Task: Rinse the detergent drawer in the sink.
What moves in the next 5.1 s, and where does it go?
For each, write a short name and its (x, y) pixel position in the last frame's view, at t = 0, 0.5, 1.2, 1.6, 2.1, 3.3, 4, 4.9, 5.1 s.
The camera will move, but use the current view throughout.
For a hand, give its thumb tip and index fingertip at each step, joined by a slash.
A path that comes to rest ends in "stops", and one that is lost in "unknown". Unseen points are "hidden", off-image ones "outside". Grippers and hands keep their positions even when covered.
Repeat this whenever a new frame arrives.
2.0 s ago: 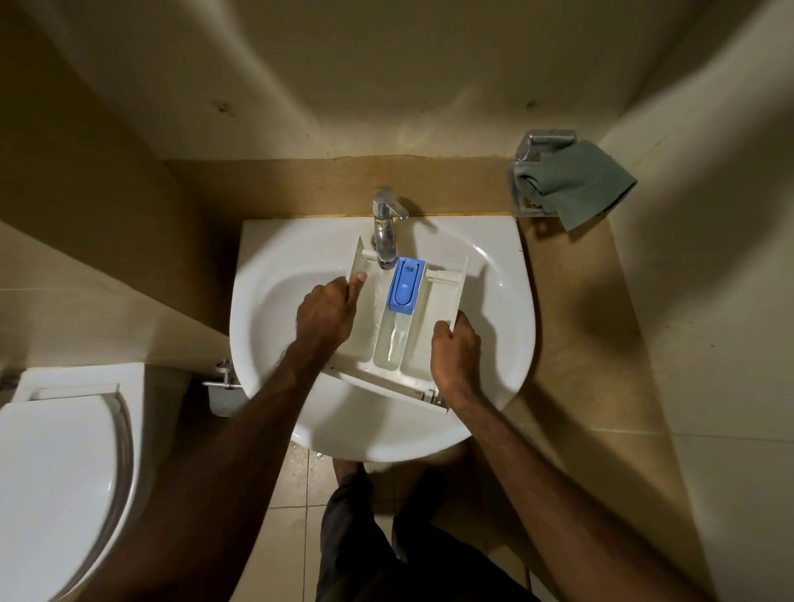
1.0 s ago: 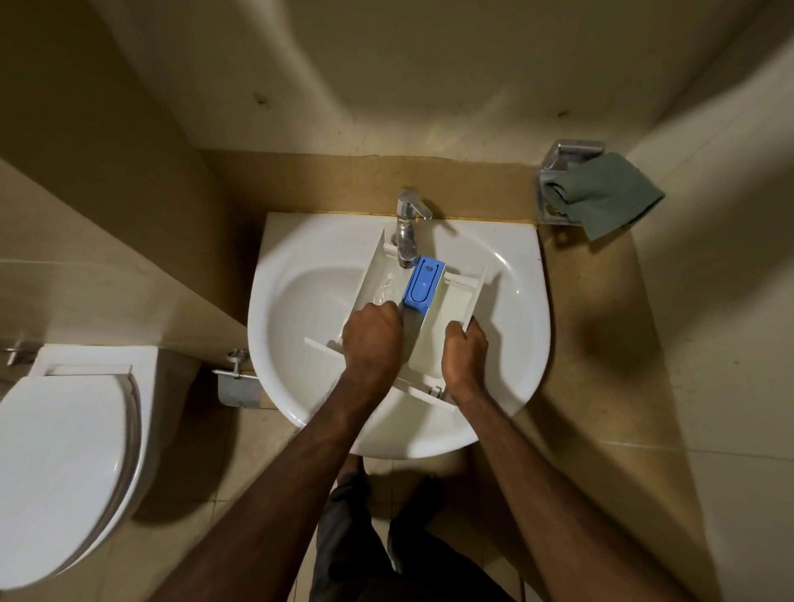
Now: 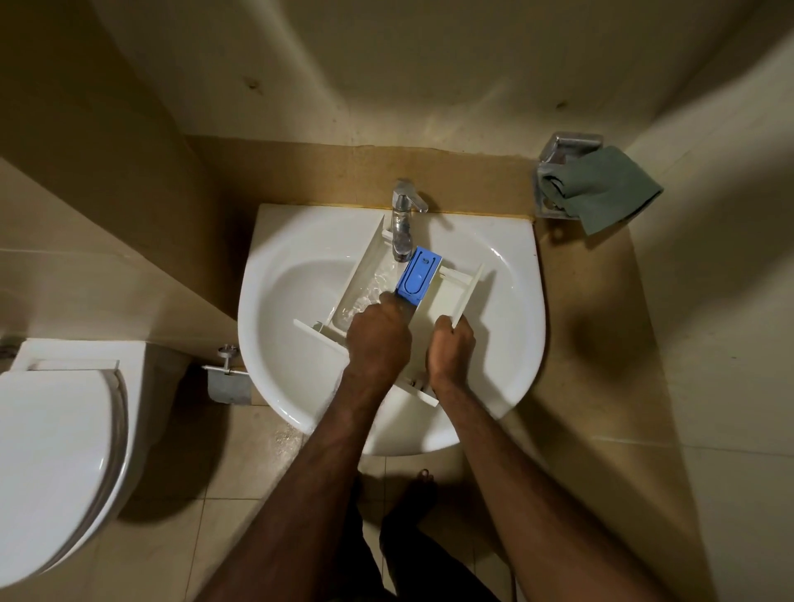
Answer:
white detergent drawer with blue insert: (397, 318) (399, 319) (429, 325) (426, 321) (429, 310) (434, 325) (429, 327) stops
left hand: (391, 319)/(388, 302) (394, 314)/(388, 304) (391, 302)/(375, 289) (403, 281)/(391, 300) (393, 287)/(384, 295) (388, 289)/(393, 301) (388, 256)/(387, 276) (389, 289)/(391, 287) (389, 277)/(387, 287)
right hand: (442, 321)/(435, 312) (445, 326)/(442, 310) (476, 312)/(475, 320) (460, 316)/(469, 312) (460, 329)/(466, 323) (464, 298)/(477, 303) (447, 300)/(483, 316) (442, 301)/(489, 319) (445, 303)/(486, 322)

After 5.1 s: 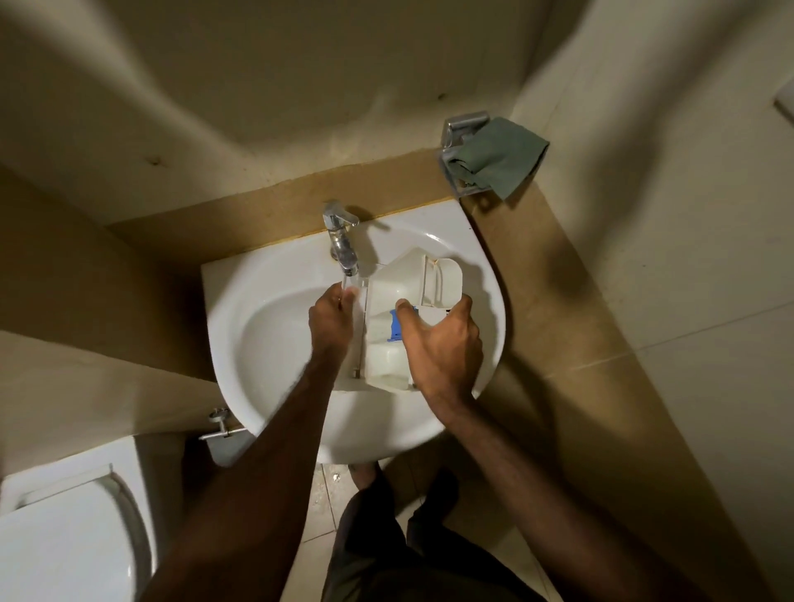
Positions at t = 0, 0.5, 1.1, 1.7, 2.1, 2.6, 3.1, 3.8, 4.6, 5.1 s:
white detergent drawer with blue insert: (393, 325) (397, 313) (399, 298) (393, 302) (402, 301) (406, 304) (398, 293) (395, 303) (347, 336) (347, 322)
left hand: (347, 293)/(348, 302) (357, 292)/(362, 304) (352, 295)/(356, 295) (361, 271)/(352, 283) (372, 272)/(362, 273) (346, 282)/(351, 286) (347, 277)/(353, 292) (335, 295)/(359, 302) (285, 321)/(283, 318) (308, 320)/(286, 311)
right hand: (400, 301)/(442, 304) (409, 291)/(450, 295) (410, 279)/(447, 288) (378, 352)/(402, 256) (407, 324)/(421, 273) (410, 317)/(445, 272) (414, 294)/(465, 258) (413, 286)/(470, 270) (387, 293)/(385, 312) (387, 272)/(408, 270)

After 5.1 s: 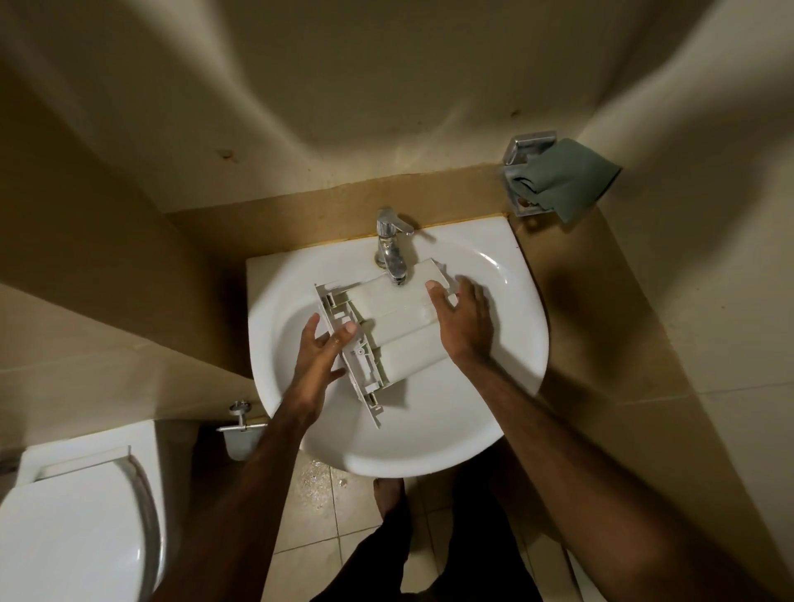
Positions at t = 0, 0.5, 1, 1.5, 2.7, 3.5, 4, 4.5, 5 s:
white detergent drawer with blue insert: (388, 330) (393, 326) (393, 326) (392, 324) (392, 325) (396, 324) (410, 335) (419, 346) (494, 318)
left hand: (354, 326)/(327, 313) (365, 328)/(338, 306) (362, 331)/(340, 303) (359, 333)/(336, 306) (352, 335)/(337, 316) (368, 333)/(332, 311) (376, 340)/(341, 319) (342, 325)/(358, 343) (384, 242)/(414, 212)
right hand: (433, 284)/(451, 283) (393, 326)/(408, 289) (385, 329)/(371, 297) (416, 326)/(418, 298) (410, 372)/(416, 329) (424, 330)/(460, 307) (363, 418)/(400, 355) (437, 368)/(447, 335) (536, 300)/(525, 280)

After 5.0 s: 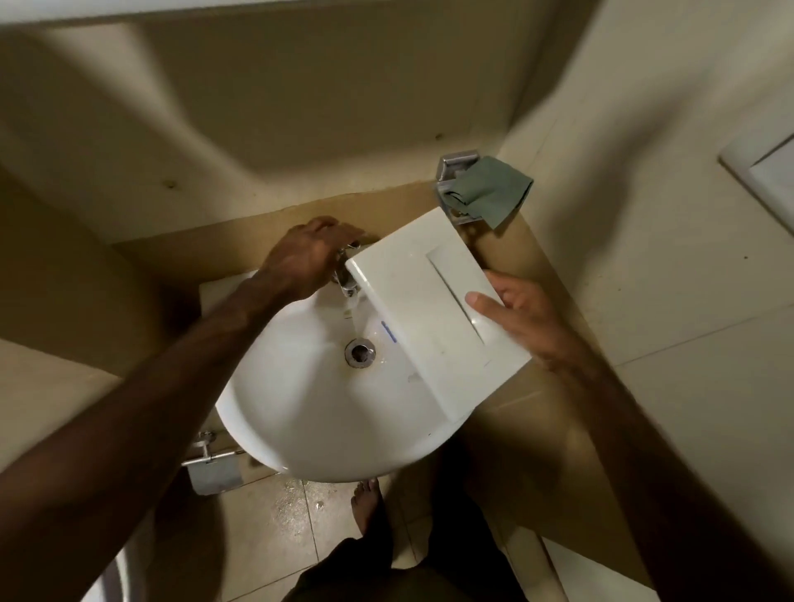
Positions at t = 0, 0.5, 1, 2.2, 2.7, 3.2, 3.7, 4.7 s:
white detergent drawer with blue insert: (434, 317) (419, 287) (368, 274) (339, 263) (335, 255) (337, 245) (342, 290) (342, 299)
left hand: (332, 257)/(358, 228) (310, 276)/(346, 253) (337, 259)/(331, 254) (291, 257)/(298, 261) (290, 254)/(285, 243) (293, 242)/(290, 237) (301, 287)/(293, 275) (303, 294)/(300, 282)
right hand: (469, 297)/(458, 281) (460, 247)/(442, 243) (392, 211)/(376, 214) (398, 268)/(399, 249) (396, 258)/(396, 247) (397, 248)/(398, 251) (399, 285)/(398, 286) (394, 287)/(393, 286)

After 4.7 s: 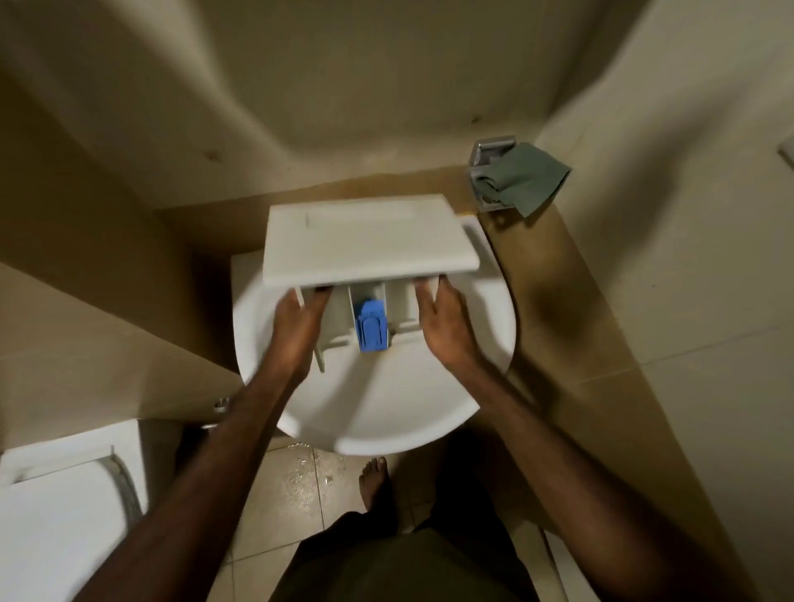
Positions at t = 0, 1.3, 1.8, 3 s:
white detergent drawer with blue insert: (370, 277) (382, 265) (384, 276) (380, 281)
left hand: (333, 268)/(330, 257) (343, 269)/(341, 257) (348, 276)/(341, 258) (348, 286)/(341, 277)
right hand: (421, 269)/(419, 268) (441, 274)/(439, 277) (441, 280)/(440, 278) (431, 289)/(434, 305)

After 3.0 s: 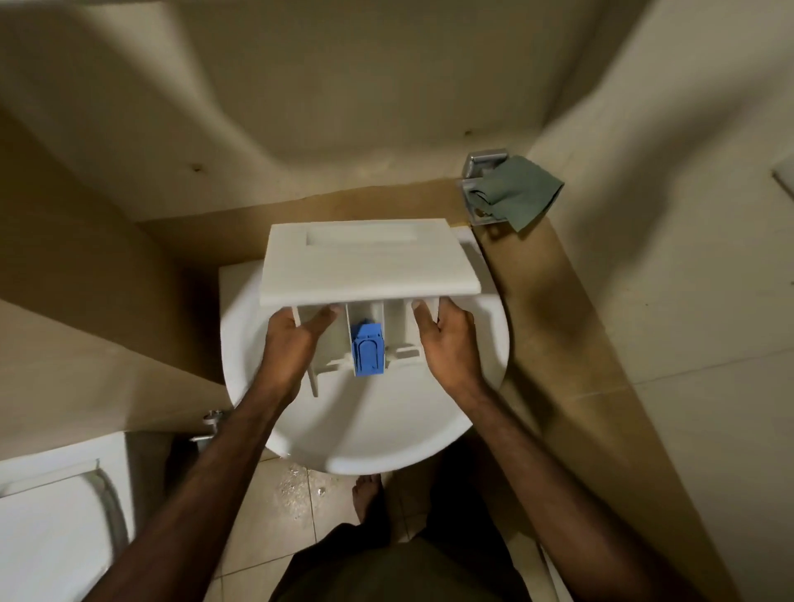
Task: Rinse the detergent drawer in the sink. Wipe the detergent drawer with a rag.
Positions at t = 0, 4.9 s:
green rag: (516, 191) (307, 234)
right hand: (422, 305)/(425, 322) (329, 265)/(328, 237)

